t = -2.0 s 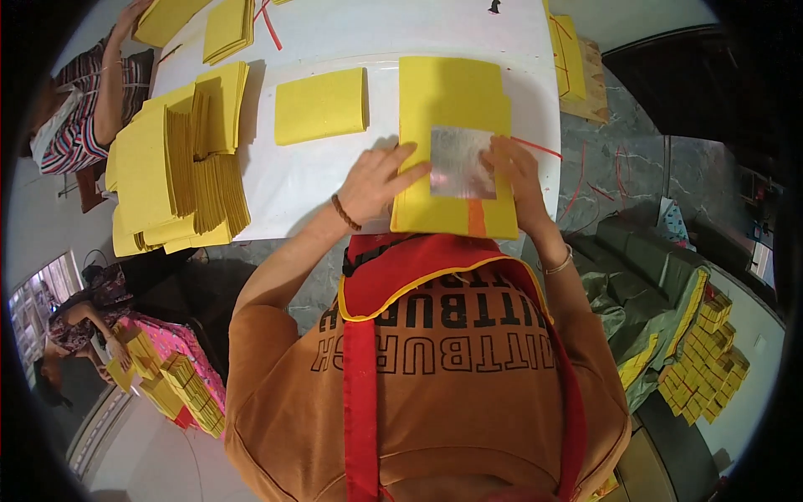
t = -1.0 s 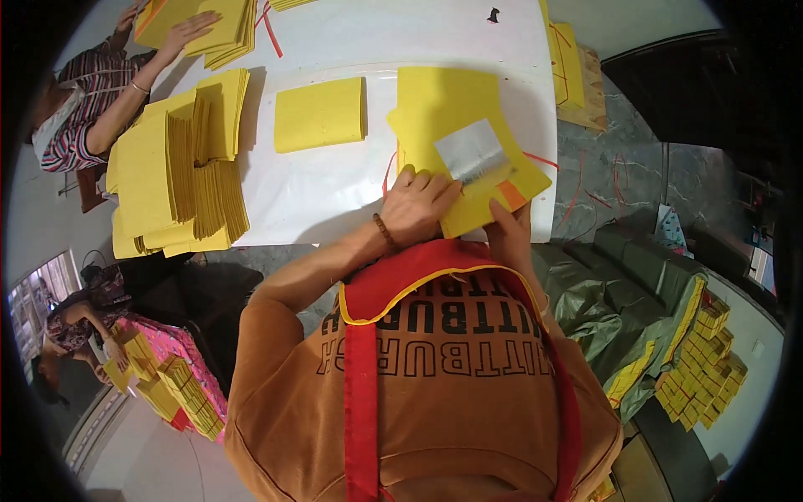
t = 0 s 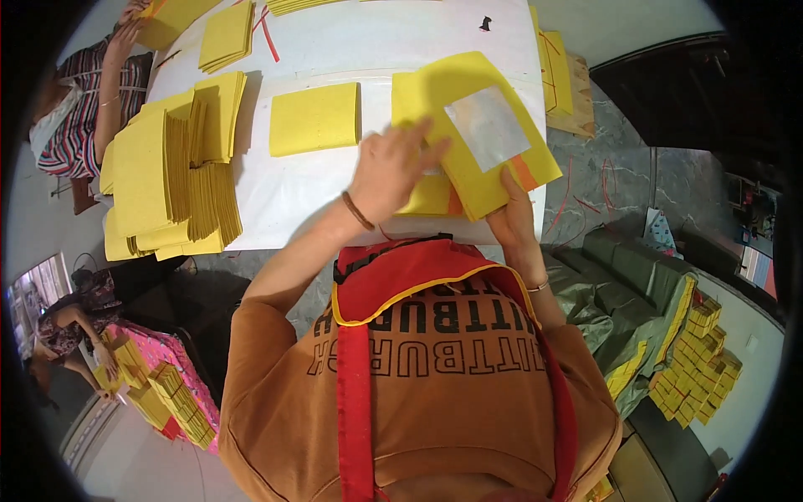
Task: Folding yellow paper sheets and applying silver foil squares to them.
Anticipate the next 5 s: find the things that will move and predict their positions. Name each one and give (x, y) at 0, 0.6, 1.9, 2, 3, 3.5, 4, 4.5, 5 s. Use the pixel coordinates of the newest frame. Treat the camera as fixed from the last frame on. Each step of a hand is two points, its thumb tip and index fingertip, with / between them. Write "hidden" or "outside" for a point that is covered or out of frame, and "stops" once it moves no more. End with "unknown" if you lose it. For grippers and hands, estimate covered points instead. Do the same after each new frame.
yellow paper sheet with silver foil square: (483, 132) (447, 160) (437, 136) (436, 135) (438, 137) (437, 134) (439, 138) (399, 102) (313, 116)
left hand: (403, 158)/(434, 125) (401, 190)/(422, 172) (400, 148)/(397, 148) (400, 149)/(396, 148) (436, 170)/(446, 142) (409, 165)/(418, 154) (420, 177)/(432, 150) (371, 134)/(385, 111) (303, 144)/(314, 115)
right hand: (507, 166)/(490, 155) (488, 194)/(491, 172) (474, 153)/(478, 138) (474, 153)/(478, 138) (431, 169)/(438, 131) (416, 169)/(429, 128) (441, 153)/(461, 111) (548, 144)/(555, 132) (519, 168)/(514, 158)

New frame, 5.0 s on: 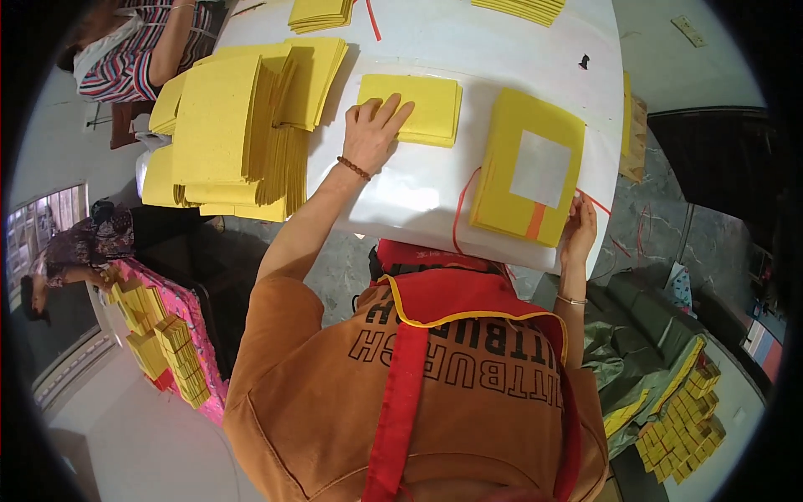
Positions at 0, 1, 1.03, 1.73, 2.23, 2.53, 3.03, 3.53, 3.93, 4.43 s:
yellow paper sheet with silver foil square: (532, 166) (532, 166) (532, 166) (552, 171) (559, 174) (562, 175) (562, 169) (559, 167) (558, 166) (562, 175)
stack of yellow foil-faced paper: (528, 171) (528, 171) (528, 171) (552, 179) (547, 228) stops
left hand: (389, 132)/(410, 106) (473, 176)/(478, 136) (481, 180)/(482, 141) (496, 178)/(487, 141) (501, 227)/(526, 199) (513, 218)/(519, 208) (512, 202)/(510, 198) (511, 194)/(510, 196) (513, 197)/(511, 194) (499, 180)/(522, 171)
right hand: (585, 203)/(581, 192) (581, 203)/(580, 193) (580, 201)/(580, 190) (562, 184)/(576, 165) (560, 195)/(557, 187) (576, 192)/(558, 188) (586, 191)/(556, 188) (572, 200)/(560, 191) (557, 202)/(558, 182) (565, 206)/(570, 182)

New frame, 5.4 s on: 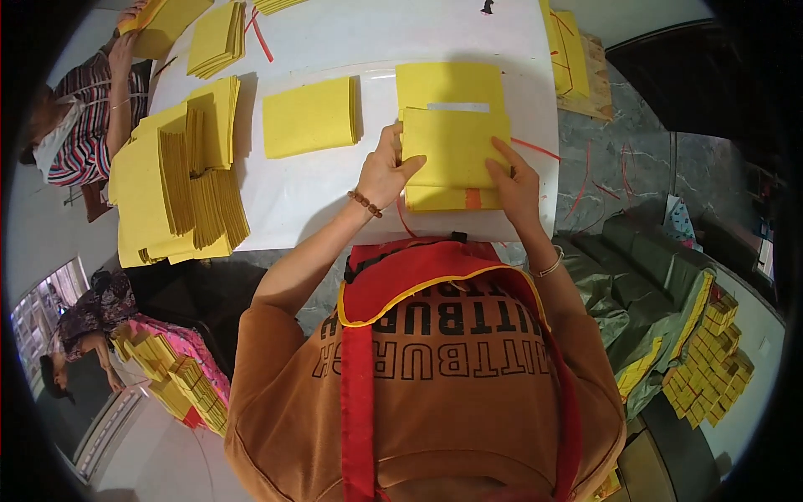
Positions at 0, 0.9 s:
left hand: (421, 159)/(407, 132) (458, 182)/(463, 140)
right hand: (490, 163)/(493, 142) (471, 181)/(487, 149)

